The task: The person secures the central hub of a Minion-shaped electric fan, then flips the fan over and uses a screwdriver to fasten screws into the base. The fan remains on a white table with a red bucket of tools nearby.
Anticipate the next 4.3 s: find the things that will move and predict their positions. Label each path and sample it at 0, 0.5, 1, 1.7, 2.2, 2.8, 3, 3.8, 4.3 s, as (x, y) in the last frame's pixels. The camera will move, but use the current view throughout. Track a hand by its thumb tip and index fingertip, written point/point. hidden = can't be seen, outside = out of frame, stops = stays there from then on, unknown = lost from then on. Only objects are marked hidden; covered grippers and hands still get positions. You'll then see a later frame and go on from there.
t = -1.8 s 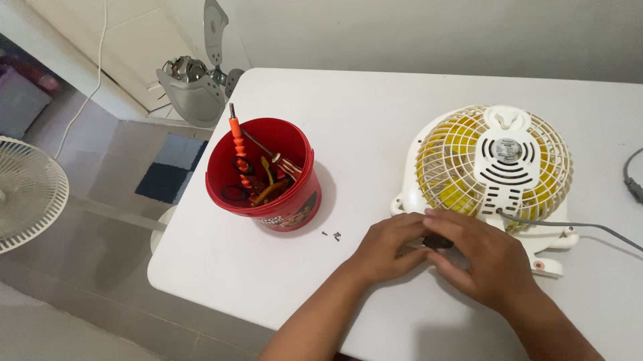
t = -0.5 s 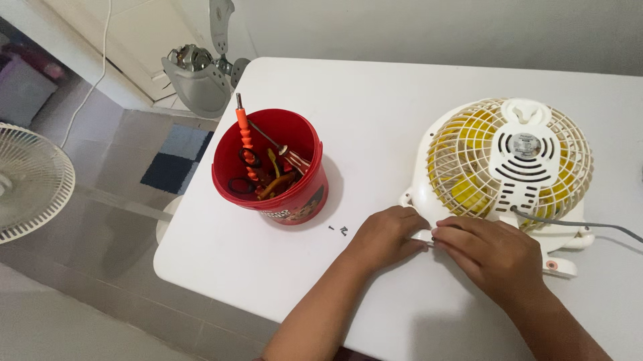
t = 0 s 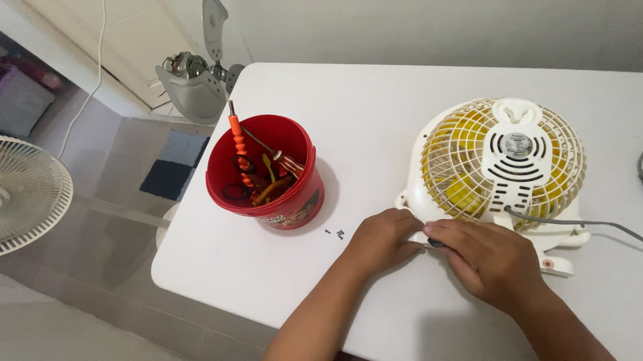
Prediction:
left hand: (421, 250)/(422, 230) (434, 253)/(431, 230) (434, 253)/(434, 228) (427, 251)/(433, 225) (431, 247)/(433, 225) (431, 250)/(434, 230) (425, 249)/(434, 228) (416, 246)/(418, 228) (430, 260)/(430, 240)
right hand: (441, 249)/(434, 230) (424, 251)/(438, 232) (437, 250)/(436, 227) (434, 249)/(434, 226) (437, 250)/(434, 224) (429, 248)/(444, 223) (431, 250)/(435, 221) (422, 241)/(446, 230) (436, 259)/(435, 235)

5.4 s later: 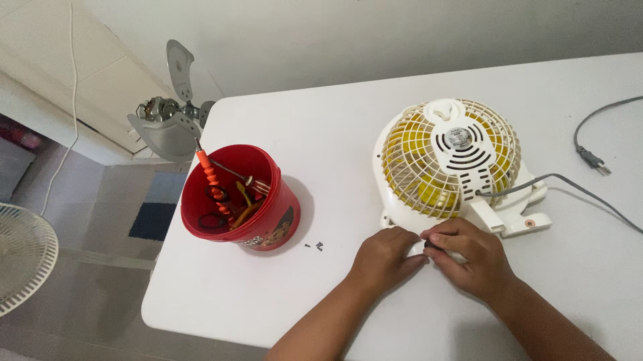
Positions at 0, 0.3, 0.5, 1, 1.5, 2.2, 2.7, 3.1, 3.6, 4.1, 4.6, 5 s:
white and yellow Minion fan: (451, 174) (457, 167) (457, 168) (461, 166) (458, 165) (459, 162) (460, 162) (455, 159) stops
black and yellow screwdriver: (430, 244) (439, 243) (437, 241) (449, 239) (475, 235) (519, 220) (525, 220) (518, 217) (516, 212) (511, 220) stops
left hand: (426, 260)/(419, 238) (384, 218)/(381, 207) (384, 216)/(383, 205) (396, 221)/(389, 205) (415, 230)/(403, 216) (465, 243)/(450, 231) (507, 252)/(500, 226) (501, 235)/(499, 229) (503, 234)/(500, 220) (496, 261)/(489, 231) (478, 260)/(490, 235) (481, 261)/(482, 239)
right hand: (426, 251)/(437, 234) (442, 248)/(448, 238) (440, 247)/(449, 232) (443, 246)/(461, 232) (468, 244)/(483, 225) (515, 221)/(503, 194) (498, 221)/(510, 213) (494, 222)/(510, 205) (505, 223)/(509, 200) (505, 223)/(504, 202) (488, 227)/(495, 211) (505, 228)/(496, 205)

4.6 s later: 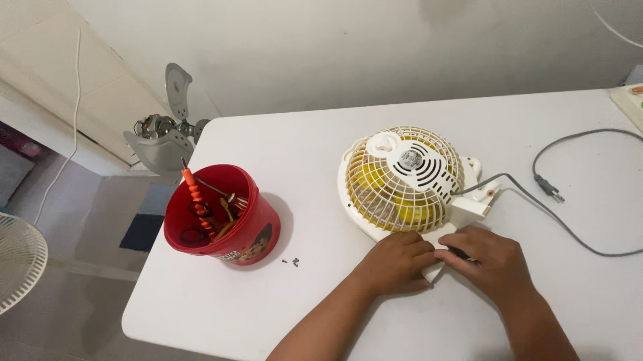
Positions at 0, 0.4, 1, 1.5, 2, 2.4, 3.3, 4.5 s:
black and yellow screwdriver: (456, 253) (454, 250) (463, 251) (456, 253) (469, 246) (464, 246) (464, 247) (454, 247)
left hand: (427, 284)/(437, 261) (429, 285)/(430, 264) (452, 266)/(446, 243) (452, 263)/(447, 253) (458, 273)/(450, 241) (452, 263)/(444, 246) (455, 265)/(451, 247) (448, 261)/(448, 244)
right hand: (438, 253)/(443, 237) (449, 254)/(441, 232) (435, 250)/(462, 247) (460, 263)/(451, 233) (449, 245)/(463, 238) (441, 238)/(471, 244) (440, 246)/(455, 240) (450, 258)/(446, 232)

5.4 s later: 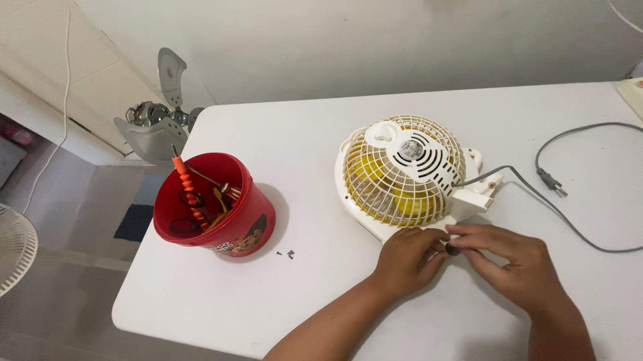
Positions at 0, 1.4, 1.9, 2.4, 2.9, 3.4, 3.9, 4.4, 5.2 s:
black and yellow screwdriver: (452, 248) (469, 242) (459, 244) (459, 244) (451, 250) (461, 249) (450, 252) (464, 245) (453, 248)
left hand: (445, 257)/(446, 241) (451, 265)/(446, 242) (448, 257)/(447, 242) (449, 262)/(449, 245) (452, 266)/(448, 242) (450, 266)/(447, 246) (445, 259)/(449, 244) (426, 261)/(426, 249) (424, 287)/(423, 253)
right hand: (462, 254)/(453, 236) (447, 236)/(469, 235) (453, 255)/(448, 233) (434, 248)/(452, 231) (457, 254)/(456, 236) (437, 247)/(467, 243) (455, 258)/(450, 239) (440, 237)/(457, 238) (456, 251)/(450, 230)

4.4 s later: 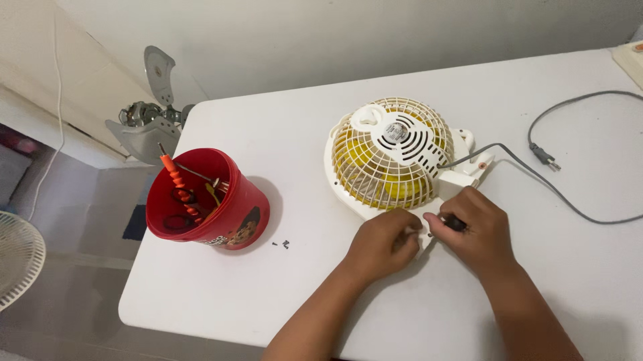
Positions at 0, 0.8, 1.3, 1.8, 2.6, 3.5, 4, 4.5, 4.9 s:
black and yellow screwdriver: (452, 223) (441, 226) (444, 220) (437, 230) (447, 227) (463, 252) (470, 243) (476, 236) (480, 230)
small dark screw: (274, 244) (274, 244) (274, 244) (274, 244) (274, 244) (274, 244) (275, 239) (308, 239) (336, 238)
left hand: (415, 241)/(415, 229) (416, 267)/(414, 233) (413, 270)/(414, 236) (408, 269)/(411, 236) (422, 264)/(413, 247) (391, 267)/(386, 251) (272, 242)/(273, 238) (286, 245)/(289, 240) (362, 242)/(365, 234)
right hand: (428, 216)/(445, 216) (444, 230)/(437, 209) (416, 223)/(442, 210) (439, 245)/(424, 219) (428, 227)/(465, 226) (451, 234)/(461, 235) unknown

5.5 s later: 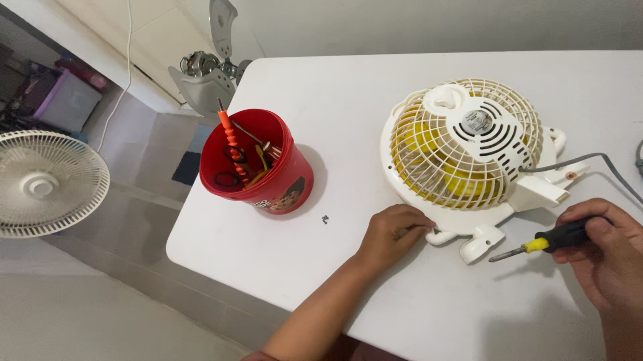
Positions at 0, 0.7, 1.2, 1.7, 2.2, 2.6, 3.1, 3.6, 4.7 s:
black and yellow screwdriver: (548, 241) (541, 241) (559, 241) (486, 252) (531, 231) (505, 241) (509, 238) (513, 235) (507, 248)
left hand: (425, 229)/(431, 222) (423, 234)/(433, 228) (424, 231)/(430, 218) (396, 206)/(387, 181) (410, 207)/(385, 164) (412, 209)/(388, 163) (410, 207)/(386, 164) (410, 207)/(387, 162) (314, 217)/(323, 210)
right hand: (590, 222)/(570, 227) (585, 220)/(567, 222) (576, 218)/(560, 216) (469, 259)/(473, 241) (521, 239)/(520, 223) (486, 243)/(490, 233) (494, 245)/(494, 235) (491, 240)/(496, 237) (483, 254)/(483, 241)

